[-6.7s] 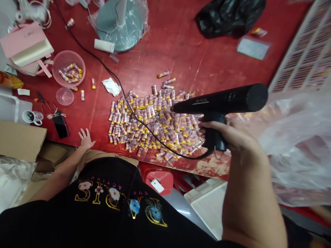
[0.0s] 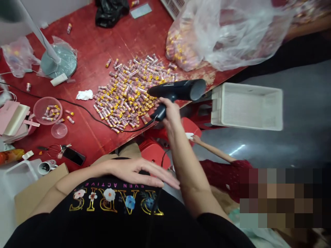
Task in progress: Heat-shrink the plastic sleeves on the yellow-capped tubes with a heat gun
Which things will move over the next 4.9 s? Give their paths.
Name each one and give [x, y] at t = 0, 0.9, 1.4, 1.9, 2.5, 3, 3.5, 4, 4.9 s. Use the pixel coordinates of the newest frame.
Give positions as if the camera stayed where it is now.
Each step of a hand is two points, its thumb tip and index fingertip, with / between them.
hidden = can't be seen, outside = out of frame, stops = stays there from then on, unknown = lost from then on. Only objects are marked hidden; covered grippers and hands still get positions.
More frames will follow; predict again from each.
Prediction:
black heat gun: [175, 92] [141, 104] [132, 105] [129, 111] [128, 118] [128, 112] [129, 107] [139, 104] hidden
pile of yellow-capped tubes: [133, 92] [133, 92] [133, 92] [133, 92] [133, 92] [133, 92] [133, 92] [133, 92] [135, 85]
left hand: [165, 189]/[187, 190] [149, 173]/[163, 170] [149, 173]/[162, 168] [145, 171]/[157, 165] [117, 142]/[120, 141] [122, 148]/[125, 147] [106, 116]/[101, 113] [87, 101]/[83, 100] [120, 92]/[121, 83]
right hand: [159, 98]/[163, 101] [132, 119]/[136, 116] [127, 122]/[128, 114] [127, 126]/[130, 121] [130, 131]/[132, 129] unknown

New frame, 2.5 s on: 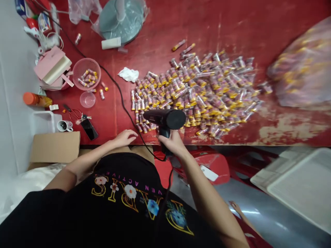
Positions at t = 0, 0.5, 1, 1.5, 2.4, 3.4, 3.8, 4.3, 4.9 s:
black heat gun: [165, 121] [170, 114] [174, 108] [191, 112] hidden [207, 103] [207, 99] [184, 89] [164, 106]
pile of yellow-capped tubes: [194, 93] [194, 93] [194, 93] [194, 93] [199, 84] [200, 81] [197, 77] [193, 80] [186, 83]
left hand: [137, 137]/[139, 137] [135, 143]/[139, 143] [138, 103]/[134, 96] [127, 76]/[123, 72] [173, 83]/[181, 71] [168, 72]/[175, 60] [142, 74]/[142, 63] [142, 82]/[141, 71] [132, 82]/[131, 72]

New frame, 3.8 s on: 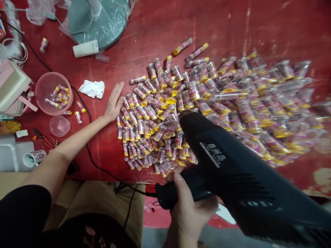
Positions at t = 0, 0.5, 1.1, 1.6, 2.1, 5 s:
black heat gun: [235, 176] [186, 144] [155, 156] [196, 149] [265, 166] [153, 179]
pile of yellow-capped tubes: [209, 112] [204, 111] [192, 117] [194, 110] [210, 112] [174, 118]
left hand: [123, 100]/[125, 82] [127, 108]/[125, 91] [113, 106]/[111, 92] [134, 116]/[141, 98] [190, 98]/[206, 92] [113, 91]/[107, 80]
right hand: [173, 173]/[184, 172] [148, 154]/[155, 153] [131, 165]/[136, 163] [151, 151]/[160, 152] [198, 169]/[215, 171] [130, 197]/[138, 195]

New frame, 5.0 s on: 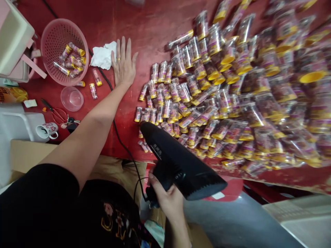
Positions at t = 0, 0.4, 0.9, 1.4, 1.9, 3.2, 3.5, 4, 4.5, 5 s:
black heat gun: [176, 164] [267, 208] [325, 209] outside outside [249, 126] [263, 125] [199, 171] [225, 209] outside
pile of yellow-capped tubes: [233, 100] [233, 100] [294, 101] [289, 94] [279, 90] [253, 86] [252, 82] [255, 97] [246, 110] [246, 110]
left hand: [138, 55]/[130, 36] [139, 56]/[135, 39] [189, 112]/[213, 108] [229, 98]/[247, 85] [256, 71]/[253, 69] [149, 47]/[153, 30] [139, 44]/[142, 28] [131, 84]/[130, 62] [125, 104]/[122, 89] [122, 121]/[118, 107]
right hand: [149, 177]/[156, 175] [190, 190]/[203, 187] [230, 190]/[244, 189] [241, 190]/[261, 188] [260, 176]/[277, 177] [188, 134]/[193, 133] [193, 133]/[200, 132] [163, 173]/[167, 173] [181, 196]/[184, 191] [248, 211]/[247, 201]

